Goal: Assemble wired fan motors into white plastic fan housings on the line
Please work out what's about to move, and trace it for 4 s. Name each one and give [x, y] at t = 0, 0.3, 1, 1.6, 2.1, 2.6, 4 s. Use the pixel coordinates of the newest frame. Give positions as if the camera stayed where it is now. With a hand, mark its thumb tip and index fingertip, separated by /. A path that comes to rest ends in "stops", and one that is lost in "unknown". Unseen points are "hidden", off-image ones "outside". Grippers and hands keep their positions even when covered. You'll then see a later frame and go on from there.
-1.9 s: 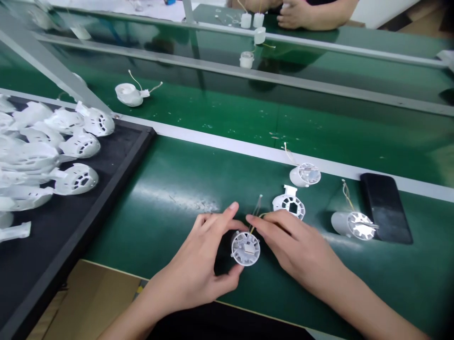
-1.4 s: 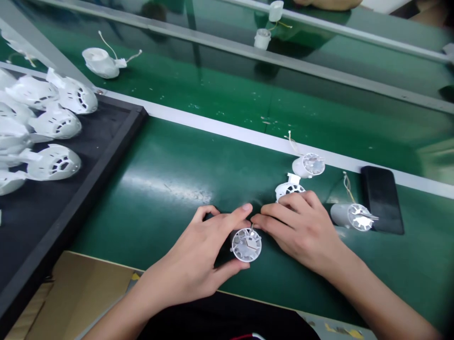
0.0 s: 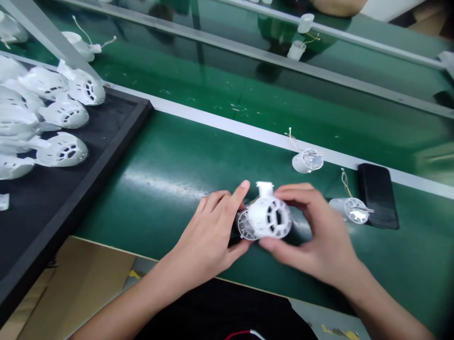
wired fan motor: [247, 225] [252, 227] [270, 229] [339, 152] [222, 33] stops
white plastic fan housing: [270, 217] [252, 224] [263, 224] [316, 147] [224, 35] stops
wired fan motor: [308, 161] [308, 161] [308, 161] [308, 161] [285, 179] [260, 199] [255, 211]
white plastic fan housing: hidden hidden hidden hidden hidden [127, 163] [301, 174]
left hand: [247, 234]/[246, 183] [244, 237]/[244, 183] [241, 241]/[253, 196] [275, 139]/[271, 129] [182, 107]/[175, 85] [127, 200]/[98, 157] [261, 225]/[270, 201]
right hand: [264, 231]/[276, 192] [244, 245]/[248, 209] [242, 245]/[246, 205] [301, 196]/[322, 159] unknown

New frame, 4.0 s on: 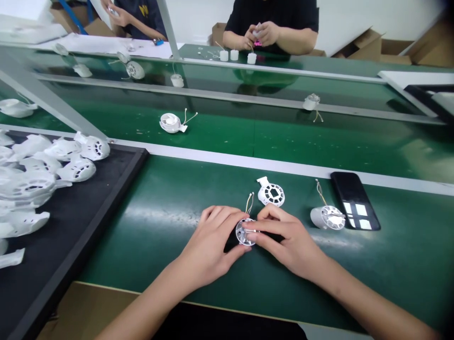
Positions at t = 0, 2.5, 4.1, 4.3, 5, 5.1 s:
wired fan motor: [246, 231] [341, 215] [190, 109] [212, 107] stops
white plastic fan housing: [271, 194] [330, 210] [189, 109] [213, 110] stops
wired fan motor: [328, 218] [328, 218] hidden hidden [286, 196] [281, 196]
left hand: [248, 244]/[252, 221] [300, 205]/[288, 188] [189, 132]/[184, 119] [127, 140]/[124, 132] [296, 208]/[313, 168] [289, 208]/[299, 167]
right hand: [253, 234]/[243, 227] [270, 221]/[272, 194] unknown

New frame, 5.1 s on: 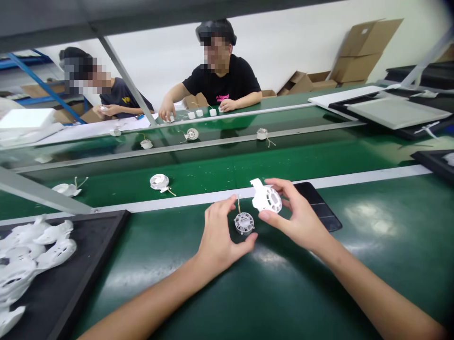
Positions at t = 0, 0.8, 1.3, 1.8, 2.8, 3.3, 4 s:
wired fan motor: [244, 223] [243, 218] [239, 222] [241, 220] [232, 209] [176, 172] [176, 172]
white plastic fan housing: [266, 198] [238, 212] [236, 218] [239, 217] [231, 206] [177, 173] [177, 173]
left hand: [253, 232]/[240, 199] [245, 239]/[236, 196] [243, 240]/[236, 199] [243, 242]/[242, 207] [238, 202]/[232, 192] [122, 221]/[126, 209] unknown
right hand: [260, 213]/[264, 188] [241, 236]/[245, 211] [240, 240]/[239, 219] [240, 239]/[241, 218] [253, 217]/[253, 195] [247, 231]/[242, 211] [251, 232]/[241, 208]

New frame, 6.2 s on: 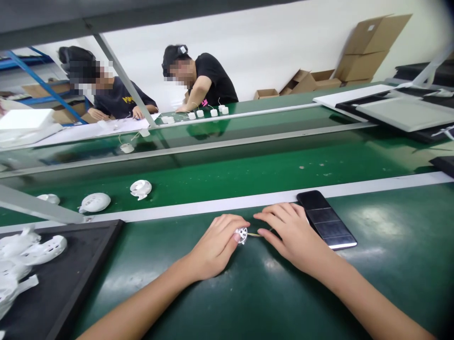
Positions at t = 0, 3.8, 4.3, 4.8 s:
wired fan motor: [240, 235] hidden hidden [228, 251]

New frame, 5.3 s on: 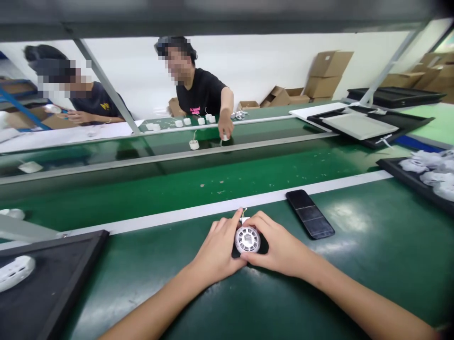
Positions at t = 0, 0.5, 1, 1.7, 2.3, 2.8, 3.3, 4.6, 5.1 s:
wired fan motor: [248, 241] [244, 241] [247, 248] [192, 183] [155, 191] stops
white plastic fan housing: [248, 239] [244, 239] [247, 246] [192, 183] [156, 192] stops
wired fan motor: [194, 144] [194, 144] [194, 144] [194, 144] [194, 144] [194, 144] [220, 151] [247, 236] [248, 235]
white plastic fan housing: hidden hidden hidden hidden hidden [171, 218] [269, 210] [272, 205] [271, 206]
left hand: [246, 255]/[243, 209] [240, 257]/[243, 211] [246, 231]/[249, 224] [191, 198]/[191, 187] [7, 296]/[13, 274] [168, 235]/[172, 238] [235, 152]/[233, 145] [251, 248]/[252, 228] [252, 249]/[250, 227]
right hand: [249, 256]/[242, 230] [244, 253]/[242, 231] [246, 241]/[240, 228] [251, 231]/[241, 222] [249, 238]/[240, 236] [248, 242]/[240, 218] [262, 215]/[254, 195] [247, 239]/[250, 231] [262, 212]/[256, 204]

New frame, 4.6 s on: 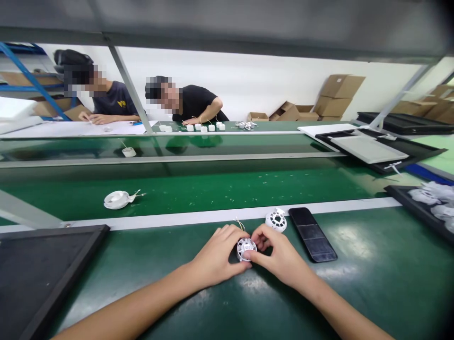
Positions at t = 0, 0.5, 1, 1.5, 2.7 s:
white plastic fan housing: [276, 221] [274, 222] [251, 242] [246, 246] [245, 244]
left hand: [250, 264]/[253, 242] [251, 265]/[251, 241] [248, 263]/[244, 217] [246, 265]/[244, 219] [248, 242]/[251, 233]
right hand: [247, 253]/[251, 246] [264, 227]/[259, 218] [250, 255]/[251, 227] [246, 263]/[242, 236] [250, 250]/[242, 233]

